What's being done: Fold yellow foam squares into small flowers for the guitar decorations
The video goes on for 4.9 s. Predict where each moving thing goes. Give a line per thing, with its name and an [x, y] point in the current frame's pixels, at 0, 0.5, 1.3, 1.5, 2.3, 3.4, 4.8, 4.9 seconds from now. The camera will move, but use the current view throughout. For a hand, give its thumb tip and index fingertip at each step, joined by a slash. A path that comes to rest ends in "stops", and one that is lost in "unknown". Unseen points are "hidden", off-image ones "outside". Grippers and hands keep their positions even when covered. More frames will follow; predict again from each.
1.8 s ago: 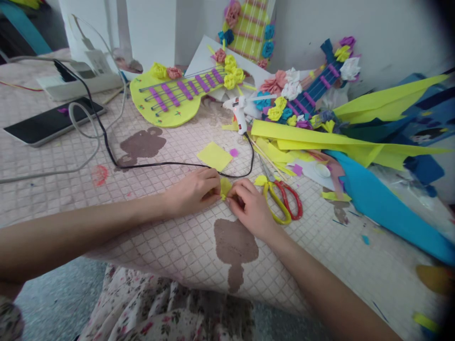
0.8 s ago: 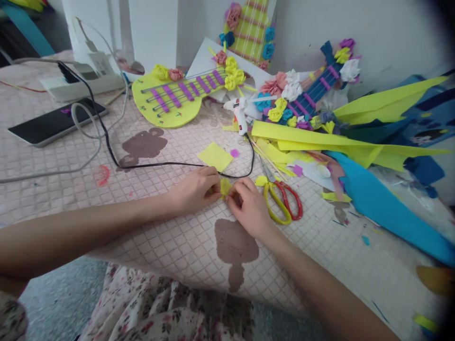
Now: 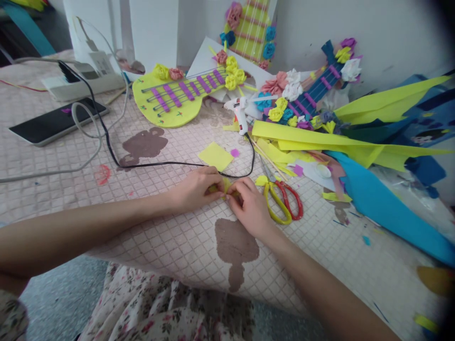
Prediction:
left hand: [220, 193]/[221, 194] [216, 191]/[220, 191] [217, 189]/[224, 180] [218, 188]/[220, 186] [227, 190]/[225, 188] [222, 184]/[218, 183] [216, 196]/[218, 196] [217, 194]/[217, 196]
right hand: [231, 196]/[229, 196] [236, 195]/[231, 194] [234, 195]/[231, 186] [234, 193]/[233, 183] [239, 188]/[239, 175] [235, 194]/[235, 176] [235, 199]/[230, 201] [234, 199]/[231, 201]

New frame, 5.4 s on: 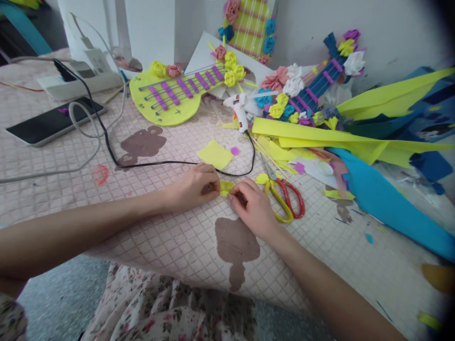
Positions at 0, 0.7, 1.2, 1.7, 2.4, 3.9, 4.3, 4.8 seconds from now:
left hand: [217, 191]/[217, 193] [219, 189]/[215, 192] [218, 190]/[213, 193] [217, 190]/[219, 189] [216, 191]/[224, 182] [221, 190]/[224, 189] [220, 185]/[220, 188] [219, 181]/[219, 181]
right hand: [233, 196]/[233, 199] [233, 195]/[234, 198] [233, 195]/[234, 198] [235, 196]/[231, 195] [235, 195]/[233, 181] [233, 195]/[227, 195] [234, 191]/[231, 193] [236, 185]/[234, 188]

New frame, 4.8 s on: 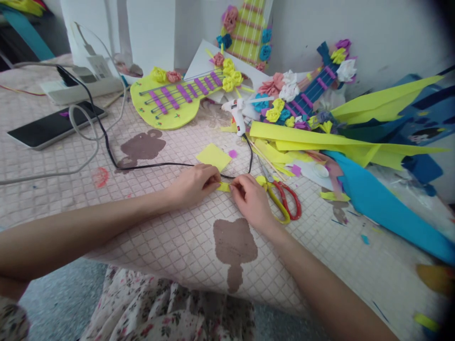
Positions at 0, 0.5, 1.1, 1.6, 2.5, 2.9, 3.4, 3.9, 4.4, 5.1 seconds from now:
yellow foam piece folded into a petal: [223, 188] [223, 188] [223, 187] [222, 188] [228, 187] [227, 187] [221, 183] [225, 183] [226, 185] [223, 203]
left hand: [217, 183]/[217, 183] [220, 189]/[221, 190] [216, 181]/[217, 185] [216, 182]/[218, 183] [222, 185]/[220, 187] [222, 182]/[219, 186] [218, 167]/[218, 184] [220, 181]/[218, 186] [221, 192]/[225, 188] [224, 194]/[224, 197]
right hand: [234, 187]/[232, 190] [232, 191]/[232, 193] [232, 187]/[232, 189] [231, 187]/[232, 186] [227, 190]/[227, 190] [239, 180]/[230, 184] [233, 186]/[234, 188] [234, 186]/[234, 188] [239, 184]/[235, 175] [234, 186]/[230, 182]

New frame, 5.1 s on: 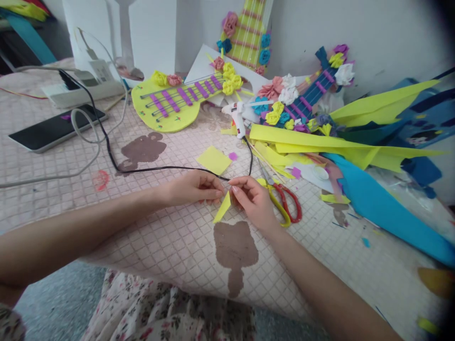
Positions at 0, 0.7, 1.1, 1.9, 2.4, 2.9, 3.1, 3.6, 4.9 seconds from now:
yellow foam piece folded into a petal: [224, 206] [225, 193] [224, 188] [223, 185] [230, 197] [278, 174] [271, 177] [265, 180] hidden
left hand: [225, 197]/[225, 199] [229, 190]/[223, 189] [226, 187]/[220, 184] [223, 178]/[221, 185] [224, 195]/[222, 196] [268, 176]/[266, 173] [266, 179]/[264, 173] [264, 180]/[265, 166] [208, 154]/[202, 149]
right hand: [234, 189]/[230, 185] [236, 188]/[229, 186] [230, 191]/[231, 194] [231, 191]/[232, 196] [247, 196]/[244, 198] [278, 204]/[279, 188] [286, 201]/[289, 185] [282, 203]/[288, 186] [239, 206]/[232, 202]

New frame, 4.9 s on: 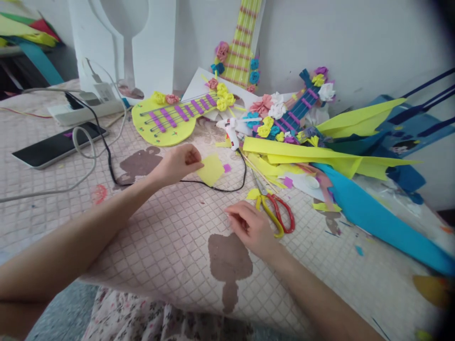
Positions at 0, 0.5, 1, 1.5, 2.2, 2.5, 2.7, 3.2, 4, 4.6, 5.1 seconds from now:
yellow foam square: [210, 170] [215, 207] [214, 205] [213, 206] [222, 202] [224, 207] stops
left hand: [202, 167]/[197, 162] [211, 197]/[216, 190] [210, 195]/[213, 189] [212, 194]/[213, 188] [213, 210]/[212, 213] [211, 215]/[214, 216] [208, 218]/[217, 214] [211, 218]/[209, 221] [214, 212]/[212, 212] stops
right hand: [232, 217]/[225, 214] [234, 210]/[231, 189] [233, 213]/[222, 212] [230, 221]/[225, 212] [231, 218]/[232, 217] [234, 221]/[229, 214] [234, 222]/[228, 220] [228, 222]/[226, 225] [227, 217]/[227, 219] stops

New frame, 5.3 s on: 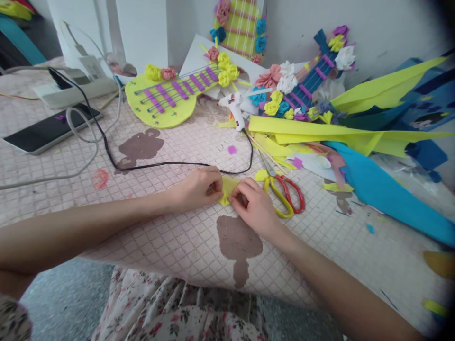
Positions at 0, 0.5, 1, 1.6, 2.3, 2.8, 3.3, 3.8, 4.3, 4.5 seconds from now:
left hand: [219, 192]/[217, 195] [219, 193]/[217, 196] [218, 192]/[218, 194] [221, 197]/[221, 196] [223, 199]/[222, 192] [215, 200]/[216, 203] [220, 196]/[218, 198] stops
right hand: [234, 198]/[236, 202] [233, 198]/[235, 202] [234, 198]/[233, 196] [231, 200]/[231, 200] [232, 200]/[233, 194] [238, 210]/[236, 212] [234, 201]/[235, 203] [235, 202]/[236, 204] [233, 199]/[234, 201] [233, 199]/[234, 201]

